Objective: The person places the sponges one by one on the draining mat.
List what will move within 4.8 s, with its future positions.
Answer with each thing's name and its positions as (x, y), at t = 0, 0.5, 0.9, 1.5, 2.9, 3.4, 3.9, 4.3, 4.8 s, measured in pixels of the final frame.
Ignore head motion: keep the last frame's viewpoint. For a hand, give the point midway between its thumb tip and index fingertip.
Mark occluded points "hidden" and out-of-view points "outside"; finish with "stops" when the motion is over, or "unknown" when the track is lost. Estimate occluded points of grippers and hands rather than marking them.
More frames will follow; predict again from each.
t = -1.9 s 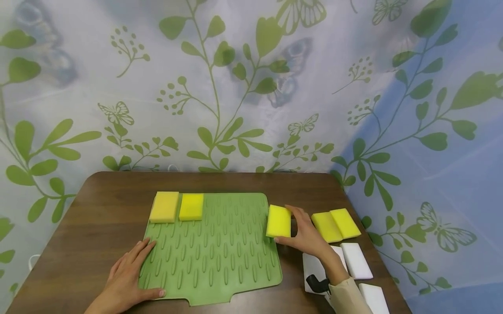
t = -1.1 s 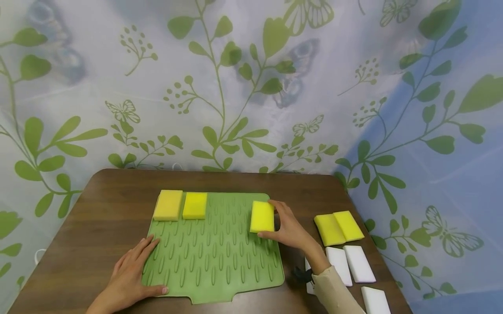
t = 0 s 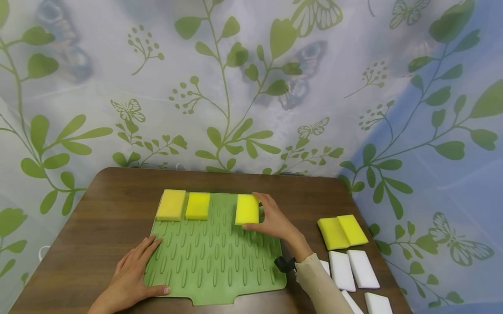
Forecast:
yellow sponge: (247, 209) (238, 208) (232, 206) (225, 205) stops
right hand: (252, 210) (243, 208) (236, 206) (229, 205) (228, 207) (238, 209) (258, 214) (282, 215) (318, 220)

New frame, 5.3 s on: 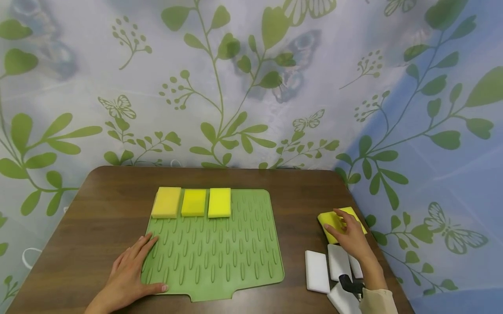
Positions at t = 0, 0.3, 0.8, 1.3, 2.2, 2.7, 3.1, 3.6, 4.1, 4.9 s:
dark yellow sponge: (331, 227) (327, 227) (315, 226) (313, 227) (311, 224) (309, 218) (300, 214) (284, 211) (265, 208) (247, 203)
right hand: (335, 219) (329, 217) (322, 215) (319, 220) (313, 224) (312, 218) (303, 214) (287, 210) (267, 207) (249, 203)

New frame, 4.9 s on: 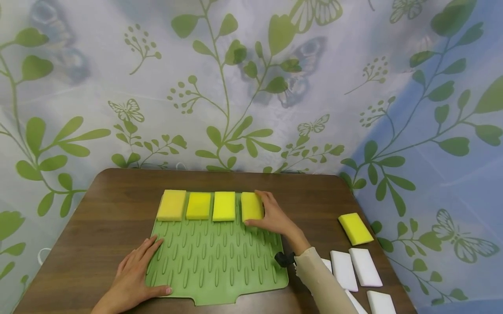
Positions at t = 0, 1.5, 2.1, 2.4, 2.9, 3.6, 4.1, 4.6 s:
yellow sponge: (356, 229) (356, 229) (356, 229) (356, 229) (356, 229) (354, 227) (348, 223) (338, 220)
right hand: (254, 207) (249, 205) (259, 206) (275, 208) (315, 211) (362, 224) (355, 227) (349, 220)

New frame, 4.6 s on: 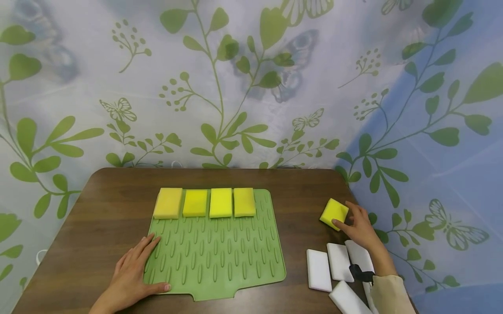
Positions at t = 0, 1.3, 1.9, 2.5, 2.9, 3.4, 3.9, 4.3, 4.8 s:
yellow sponge: (334, 214) (332, 211) (317, 206) (295, 203) (281, 202) (272, 201) (267, 202) stops
right hand: (345, 213) (338, 213) (322, 207) (299, 204) (285, 202) (275, 202) (270, 202) stops

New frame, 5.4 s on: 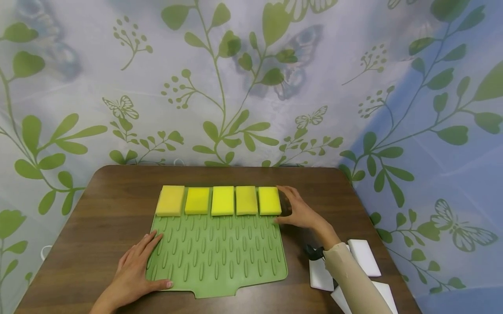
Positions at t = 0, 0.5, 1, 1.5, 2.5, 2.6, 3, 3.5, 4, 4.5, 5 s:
white sponge: (320, 270) (320, 270) (320, 270) (320, 270) (320, 270) (321, 267) (321, 265) (310, 252) (284, 241) (254, 235) (221, 235)
right hand: (279, 203) (292, 212) (306, 228) (316, 246) (324, 270) (324, 269) (324, 267) (314, 254) (288, 241) (257, 235) (224, 234)

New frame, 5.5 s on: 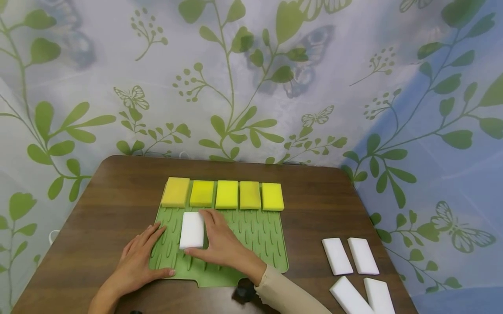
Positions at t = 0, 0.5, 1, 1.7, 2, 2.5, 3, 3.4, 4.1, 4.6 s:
white sponge: (192, 230) (173, 232) (166, 232) stops
white sponge: (337, 256) (337, 256) (337, 256) (337, 256) (337, 256) (337, 256) (337, 256) (337, 256) (337, 253) (327, 246)
right hand: (195, 230) (176, 232) (170, 231) (174, 232) (184, 230) (245, 217) (292, 221) (324, 231) (345, 256) (332, 247)

